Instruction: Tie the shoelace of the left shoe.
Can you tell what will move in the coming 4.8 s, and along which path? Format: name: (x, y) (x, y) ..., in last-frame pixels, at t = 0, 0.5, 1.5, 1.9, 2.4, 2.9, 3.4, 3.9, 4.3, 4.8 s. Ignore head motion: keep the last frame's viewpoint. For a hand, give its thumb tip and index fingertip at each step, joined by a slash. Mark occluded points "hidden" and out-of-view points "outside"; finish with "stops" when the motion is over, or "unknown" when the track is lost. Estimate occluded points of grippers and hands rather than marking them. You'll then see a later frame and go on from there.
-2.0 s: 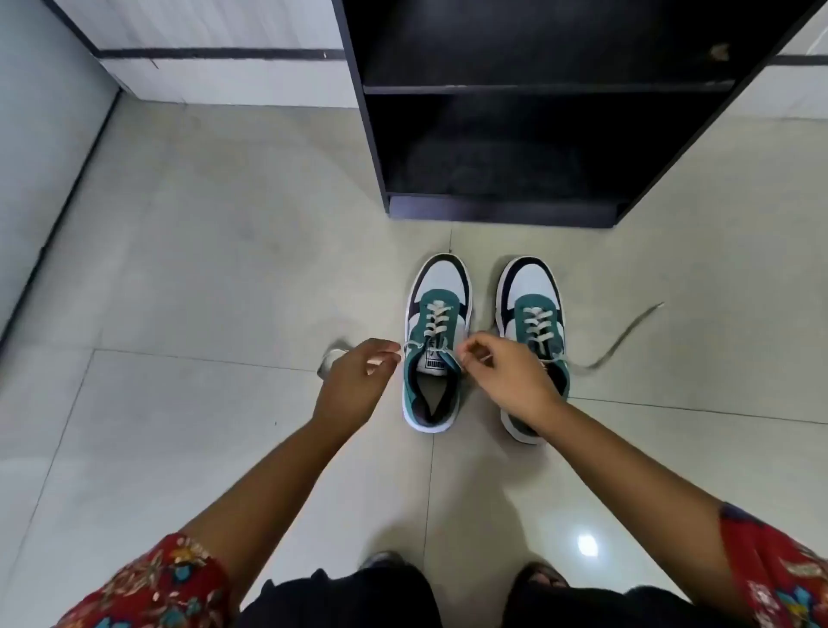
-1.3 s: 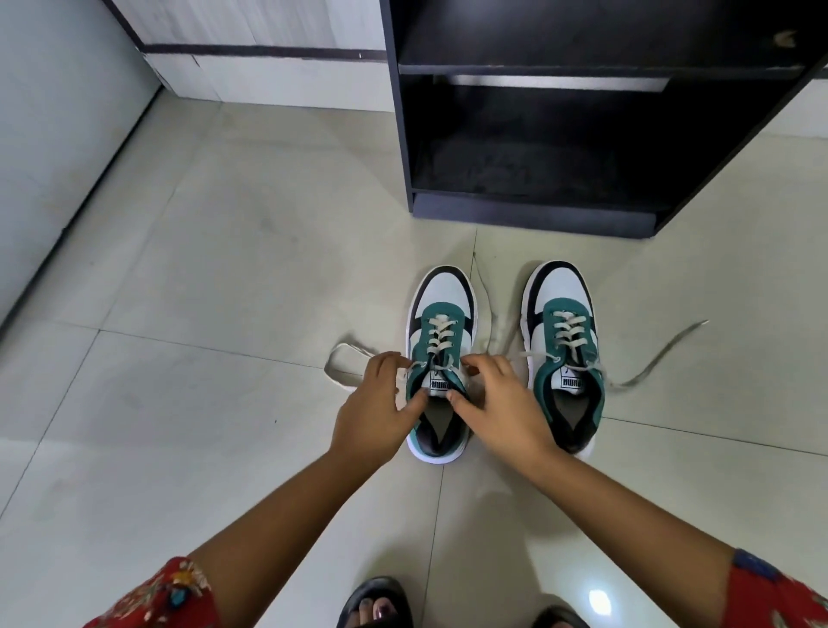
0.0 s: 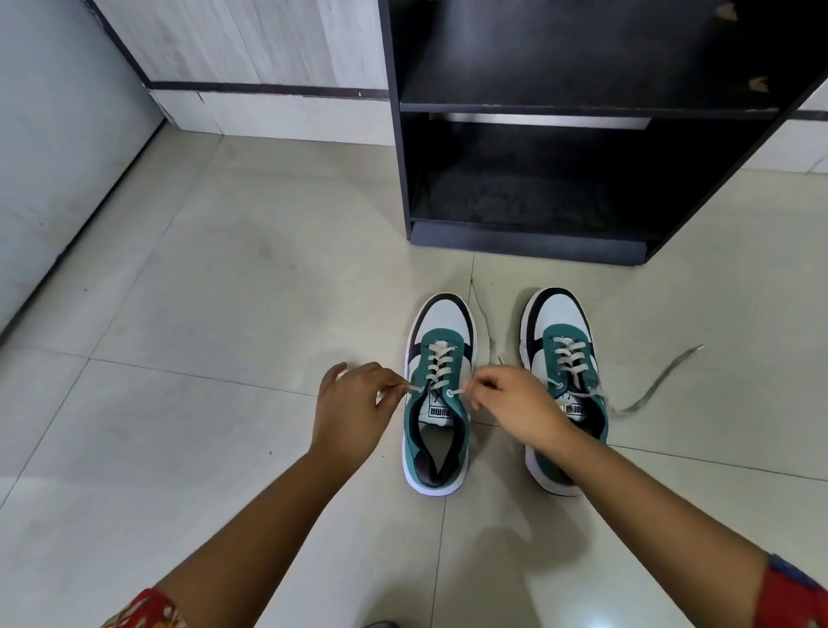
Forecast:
left hand: (402, 379)/(406, 385) (386, 390)/(390, 401) (397, 381)/(405, 391) (393, 376)/(405, 387) (422, 361)/(427, 366) (410, 348)/(404, 377) (365, 318)/(349, 350) (402, 389)/(412, 369) (382, 380)/(397, 378) (409, 384)/(413, 387)
right hand: (467, 381)/(478, 409) (481, 391)/(498, 420) (467, 390)/(458, 385) (470, 376)/(451, 380) (439, 367)/(430, 364) (431, 393)/(429, 327) (531, 333)/(565, 357) (493, 395)/(502, 376) (476, 407)/(485, 408) (451, 397)/(460, 406)

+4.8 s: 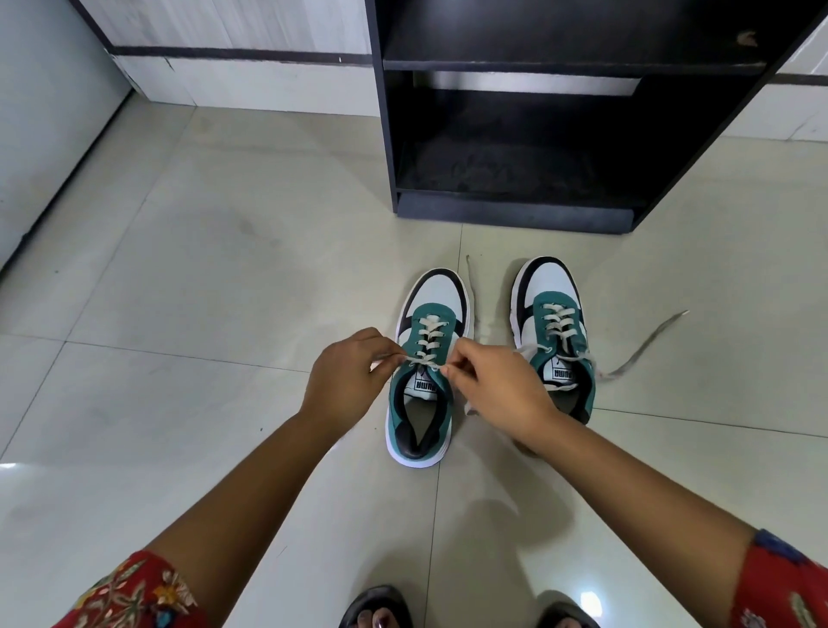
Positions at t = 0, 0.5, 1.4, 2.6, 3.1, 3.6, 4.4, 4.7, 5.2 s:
left hand: (401, 353)/(405, 356) (401, 359)/(405, 365) (383, 316)/(395, 334) (422, 321)/(420, 334) (411, 341)/(418, 332) (425, 341)/(404, 343) (361, 337)/(351, 348) (355, 337)/(342, 348) (371, 357)/(375, 358)
right hand: (442, 364)/(452, 372) (458, 375)/(466, 389) (471, 325)/(462, 344) (437, 331)/(437, 327) (435, 331)/(426, 327) (440, 341)/(440, 356) (471, 365)/(481, 381) (471, 366)/(476, 378) (447, 380)/(461, 356)

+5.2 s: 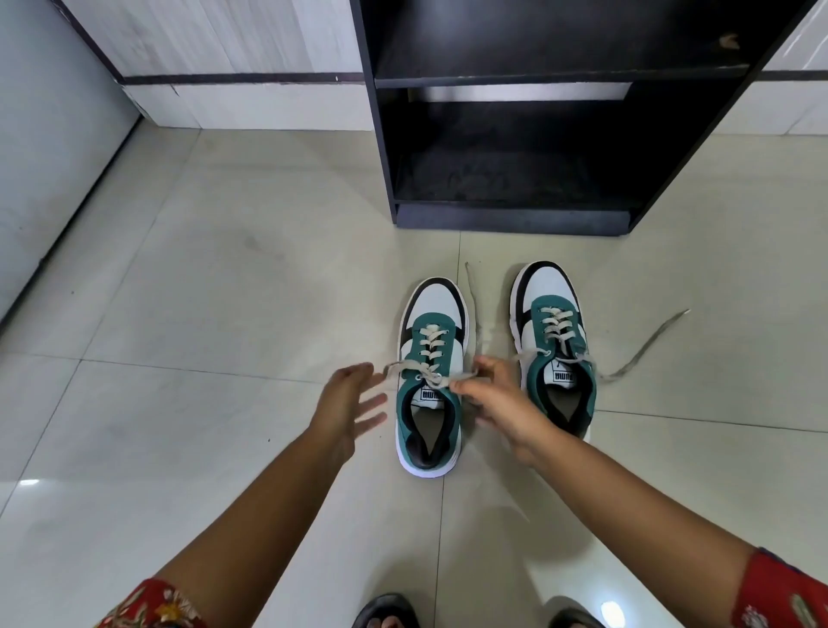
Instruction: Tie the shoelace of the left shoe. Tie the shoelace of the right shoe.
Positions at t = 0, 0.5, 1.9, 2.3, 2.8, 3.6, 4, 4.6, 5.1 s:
white and teal sneaker: (431, 375) (426, 354) stops
white and teal sneaker: (554, 355) (554, 355) (560, 358) (556, 359) (562, 359) (558, 361) (566, 365) (571, 371) (566, 372)
left hand: (373, 365)/(377, 367) (390, 335)/(375, 317) (496, 343)/(487, 349) (497, 348)/(491, 345) (536, 336)/(541, 339) (517, 325)/(540, 339) (556, 325)/(576, 342) (565, 317)/(559, 321) (563, 328)/(546, 346)
right hand: (447, 386)/(462, 362) (463, 375)/(463, 341) (638, 376)/(652, 400) (624, 373)/(630, 399) (602, 353)/(589, 349) (600, 361)/(594, 357) (594, 328)/(569, 329) (586, 358)/(573, 334) (561, 351)/(567, 310)

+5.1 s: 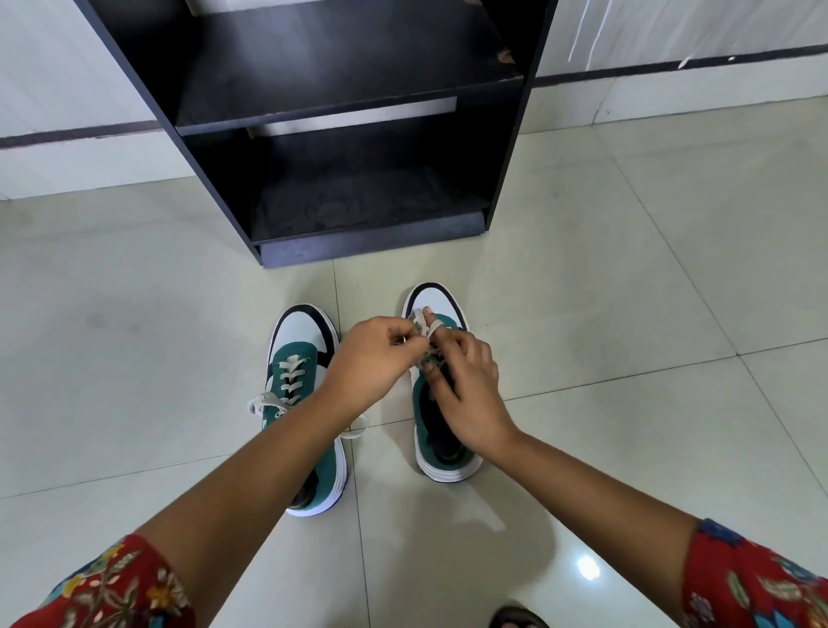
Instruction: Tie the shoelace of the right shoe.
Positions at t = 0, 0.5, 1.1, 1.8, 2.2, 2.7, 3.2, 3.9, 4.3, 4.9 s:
left hand: (423, 341)/(410, 363) (412, 330)/(405, 358) (354, 338)/(338, 347) (390, 376)/(388, 369) (420, 371)/(418, 373) (407, 375)/(399, 383) (402, 374)/(395, 386) (386, 332)/(403, 355) (426, 345)/(440, 340) (437, 351)/(431, 350)
right hand: (431, 362)/(429, 321) (448, 352)/(437, 364) (536, 409)/(536, 397) (480, 380)/(491, 395) (450, 385)/(455, 384) (472, 379)/(479, 391) (476, 380)/(482, 392) (475, 337)/(462, 357) (450, 347)/(440, 336) (454, 337)/(448, 342)

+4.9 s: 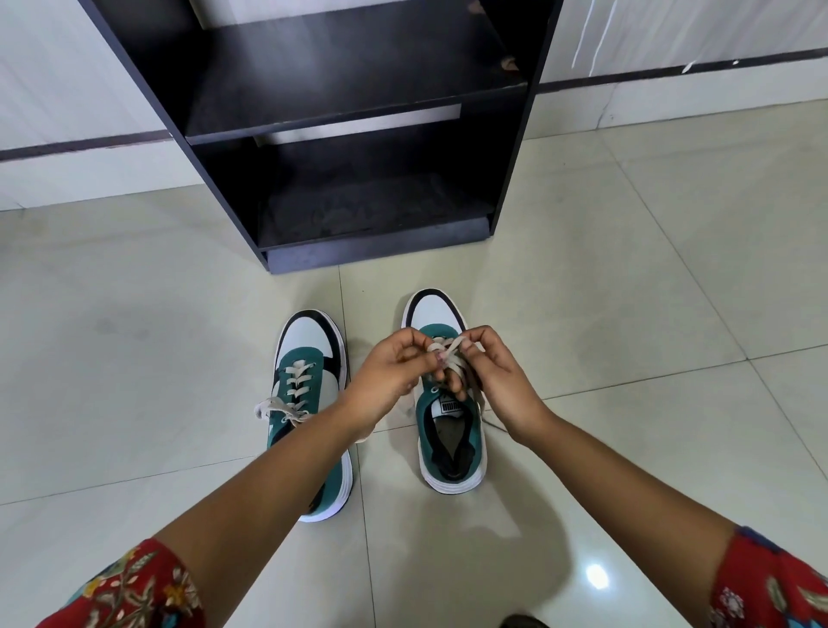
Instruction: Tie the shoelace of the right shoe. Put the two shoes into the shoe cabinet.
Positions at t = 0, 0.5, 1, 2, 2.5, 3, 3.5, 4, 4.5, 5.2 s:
white and teal sneaker: (305, 405) (305, 405) (305, 405) (305, 405) (305, 405) (305, 405) (300, 422) (303, 374) hidden hidden
white and teal sneaker: (445, 390) (447, 393) (446, 391) (447, 389) (449, 388) (451, 391) (444, 393) (417, 358) outside outside
left hand: (443, 356)/(438, 354) (431, 363)/(441, 361) (429, 364)/(416, 355) (396, 357)/(410, 359) (392, 367)/(388, 373) (408, 383)/(404, 378) (339, 496)/(294, 439) (338, 456)/(295, 466) (83, 184)/outside unknown
right hand: (461, 342)/(455, 347) (451, 344)/(443, 359) (447, 357)/(446, 384) (500, 363)/(500, 372) (507, 371)/(517, 378) (511, 373)/(506, 375) (469, 467)/(455, 420) (440, 434)/(461, 430) (487, 207)/(558, 187) outside

